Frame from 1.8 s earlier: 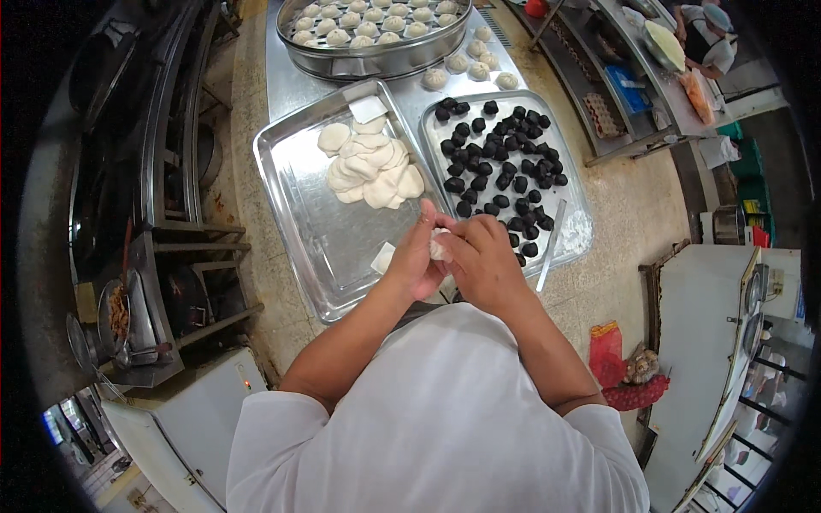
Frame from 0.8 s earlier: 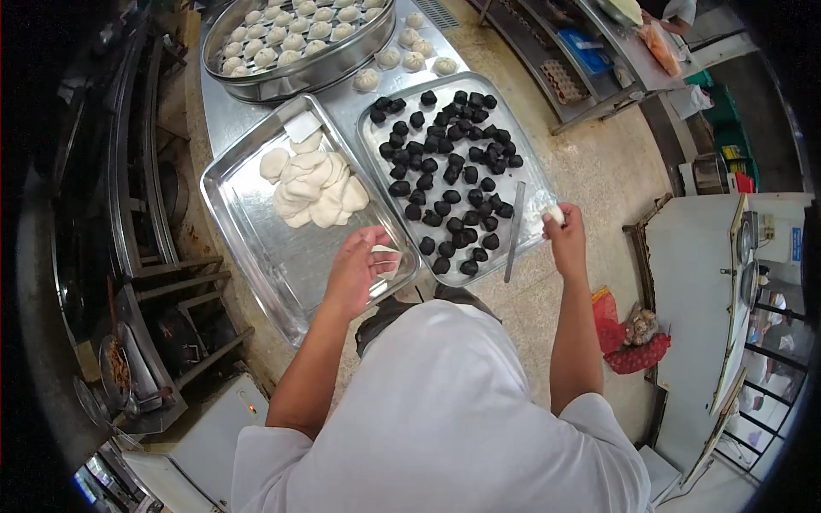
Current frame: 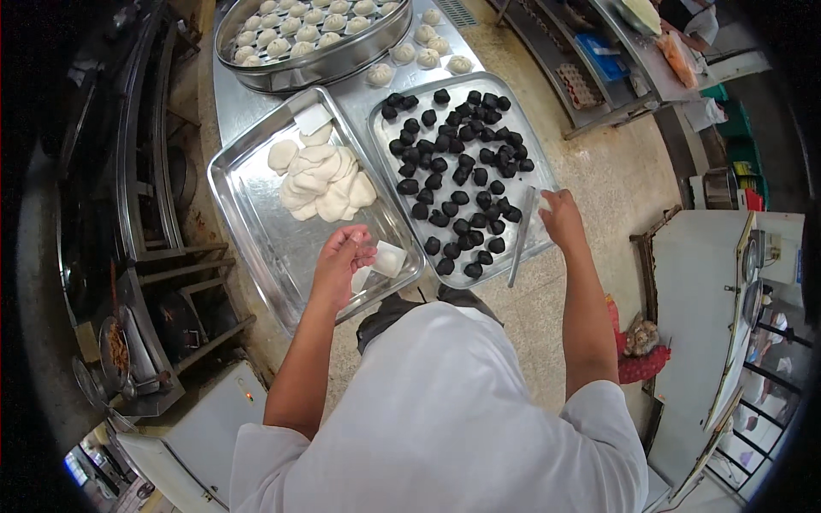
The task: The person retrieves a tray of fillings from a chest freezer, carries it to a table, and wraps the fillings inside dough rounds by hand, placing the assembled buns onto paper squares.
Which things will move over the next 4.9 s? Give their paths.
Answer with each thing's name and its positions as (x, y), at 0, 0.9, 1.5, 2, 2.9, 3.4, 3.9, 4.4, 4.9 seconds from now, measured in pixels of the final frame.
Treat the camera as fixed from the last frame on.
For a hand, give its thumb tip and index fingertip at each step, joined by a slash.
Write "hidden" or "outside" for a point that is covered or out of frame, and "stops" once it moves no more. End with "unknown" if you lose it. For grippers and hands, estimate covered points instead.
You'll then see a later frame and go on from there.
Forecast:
pleated white bun: (543, 203) (461, 245) (449, 267) (474, 268) (437, 243) (426, 233) (422, 242) (418, 246) (406, 244)
left hand: (357, 232)/(364, 229) (345, 222)/(334, 216) (301, 115)/(293, 123) (304, 119)/(300, 112) (293, 117)/(295, 108) (317, 122)/(305, 118) (318, 122)/(309, 118) (317, 123)/(309, 111) (303, 115)/(306, 103)
right hand: (544, 214)/(544, 193) (468, 247)/(458, 228) (452, 267)/(445, 249) (476, 270)/(473, 252) (439, 248)/(437, 226) (425, 238)/(426, 217) (422, 245)/(424, 225) (418, 250)/(421, 230) (405, 246)/(408, 226)

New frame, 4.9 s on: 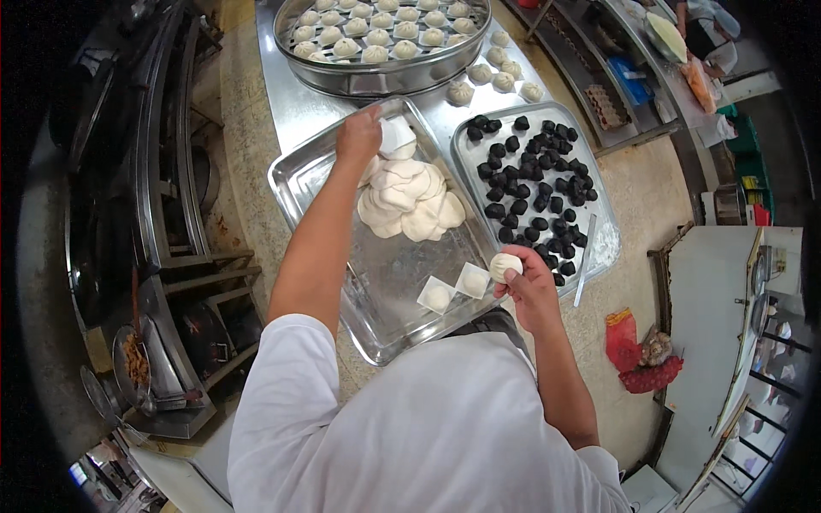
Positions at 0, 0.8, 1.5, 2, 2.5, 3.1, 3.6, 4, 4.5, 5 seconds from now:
pleated white bun: (505, 268) (490, 239) (406, 276) (409, 269) (406, 270) (400, 275) (400, 275) (422, 266) (453, 263) (453, 263)
white dough round shaped into a bun: hidden hidden (361, 162) (361, 162) (361, 162) (361, 162) (361, 162) (361, 162) (361, 162) (366, 129)
white paper square: (389, 136) (382, 156) (400, 279) (404, 271) (403, 271) (394, 279) (394, 279) (416, 267) (453, 264) (453, 264)
left hand: (376, 124)/(378, 111) (364, 154)/(357, 130) (390, 277)/(379, 250) (388, 276)/(372, 250) (391, 275)/(377, 249) (360, 276)/(356, 256) (343, 272)/(348, 254) (381, 252)/(379, 239) (416, 173)/(412, 155) (345, 117)/(356, 115)
right hand: (507, 271)/(505, 250) (488, 250)/(489, 221) (412, 281)/(401, 261) (422, 280)/(412, 251) (418, 279)/(406, 258) (387, 269)/(379, 236) (427, 255)/(425, 223) (425, 274)/(416, 254) (495, 276)/(497, 256) (577, 277)/(586, 266)

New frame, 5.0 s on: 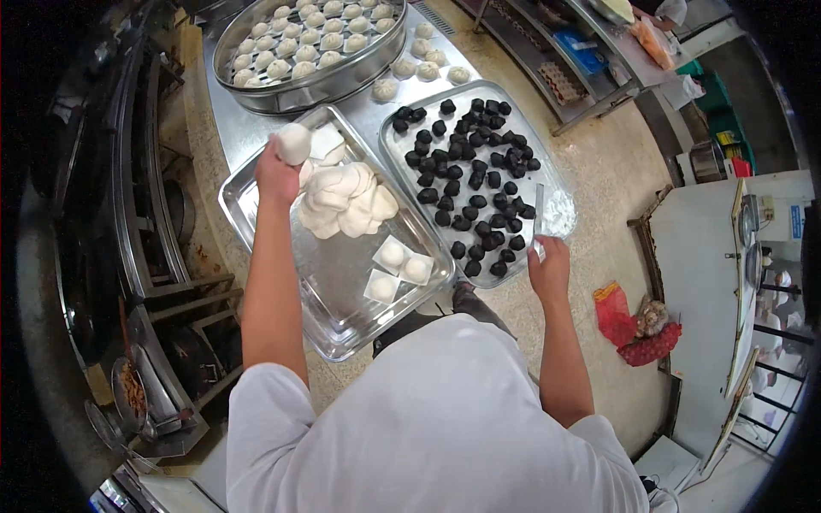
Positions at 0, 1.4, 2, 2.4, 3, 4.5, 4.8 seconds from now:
white dough round shaped into a bun: (293, 142) (431, 237) (414, 255) (422, 261) (430, 266) (424, 266) (421, 266)
black filling ball: hidden (437, 236) (411, 257) (420, 262) (425, 270) hidden (423, 260)
left hand: (272, 136)/(284, 131) (434, 231)/(437, 219) (422, 263)/(420, 238) (431, 268)/(430, 236) (437, 279)/(432, 223) (426, 254)/(438, 256) (396, 234)/(431, 253)
right hand: (530, 251)/(538, 237) (474, 247)/(480, 225) (435, 261)/(439, 258) (444, 254)/(450, 253) (448, 262)/(453, 257) (441, 261)/(444, 258) (437, 261)/(440, 257)

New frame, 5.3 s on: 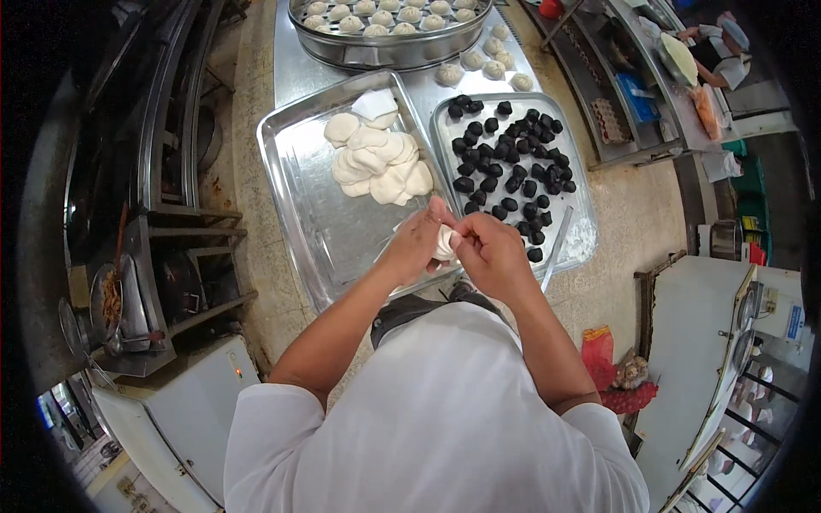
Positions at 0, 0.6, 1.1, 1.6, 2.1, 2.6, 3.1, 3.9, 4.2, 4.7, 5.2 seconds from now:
white dough round shaped into a bun: (445, 242) (445, 243) (439, 243) (426, 237) (428, 238) (475, 251) (542, 247) (587, 245) (575, 225) (592, 238) (579, 230)
left hand: (438, 198)/(455, 227) (440, 202)/(455, 232) (422, 209)/(447, 237) (403, 203)/(437, 227) (401, 199)/(444, 223) (442, 216)/(484, 213) (403, 165)/(399, 160) (355, 106)/(346, 100) (356, 102)/(351, 91) (362, 111)/(352, 105) (365, 99)/(355, 100)
right hand: (459, 237)/(463, 236) (459, 238)/(464, 235) (451, 247)/(454, 238) (449, 237)/(456, 230) (443, 246)/(442, 237) (463, 272)/(478, 229) (557, 251)/(548, 230) (582, 247)/(590, 238) (573, 229)/(580, 216) (606, 237)/(593, 224) (584, 232)/(587, 217)

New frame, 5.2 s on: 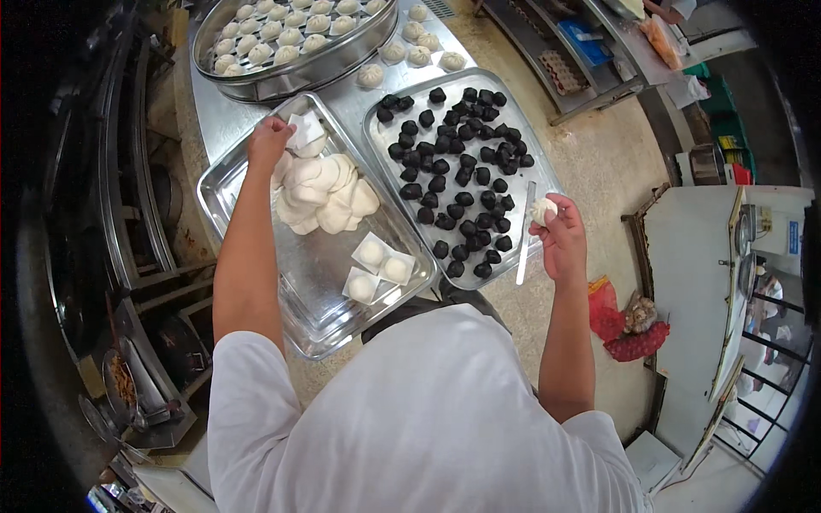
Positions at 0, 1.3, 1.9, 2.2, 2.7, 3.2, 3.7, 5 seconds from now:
white dough round shaped into a bun: (543, 210) (428, 210) (305, 233) (312, 261) (324, 257) (319, 255) hidden (318, 268)
white paper square: (296, 131) (275, 141) (296, 228) (310, 257) (320, 257) (317, 254) hidden (318, 268)
left hand: (293, 127)/(284, 131) (262, 133)/(260, 129) (292, 232)/(292, 232) (307, 267)/(309, 257) (303, 260)/(304, 246) (294, 259)/(299, 246) (263, 278)/(270, 259) (300, 264)/(306, 250)
right hand: (549, 212)/(549, 193) (432, 211)/(433, 189) (314, 246)/(301, 222) (326, 268)/(308, 250) (338, 263)/(328, 240) (325, 264)/(323, 242) (286, 270)/(270, 242) (336, 264)/(323, 239)

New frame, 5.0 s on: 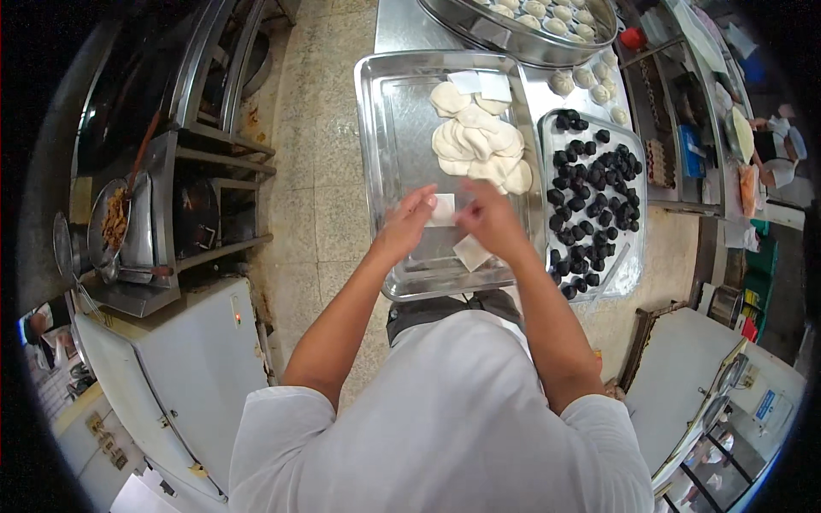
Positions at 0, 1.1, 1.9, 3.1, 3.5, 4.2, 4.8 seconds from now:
white dough round shaped into a bun: (440, 210) (485, 230) (484, 231) hidden hidden hidden hidden
white dough round: (449, 97) (449, 97) (448, 99) (557, 229) (522, 221) (457, 228) (502, 250)
white paper square: (440, 210) (488, 227) (498, 229) (498, 229) hidden hidden hidden
black filling ball: hidden hidden hidden (570, 230) (519, 218) (454, 229) (493, 245)
left hand: (428, 196)/(432, 187) (481, 237)/(477, 221) (448, 94)/(438, 87) (557, 214)/(560, 209) (530, 224)/(530, 205) (469, 240)/(469, 209) (503, 260)/(507, 219)
right hand: (465, 217)/(466, 188) (514, 259)/(515, 230) (598, 292)/(599, 291) (571, 244)/(583, 228) (549, 248)/(548, 234) (482, 230)/(480, 226) (521, 245)/(528, 245)

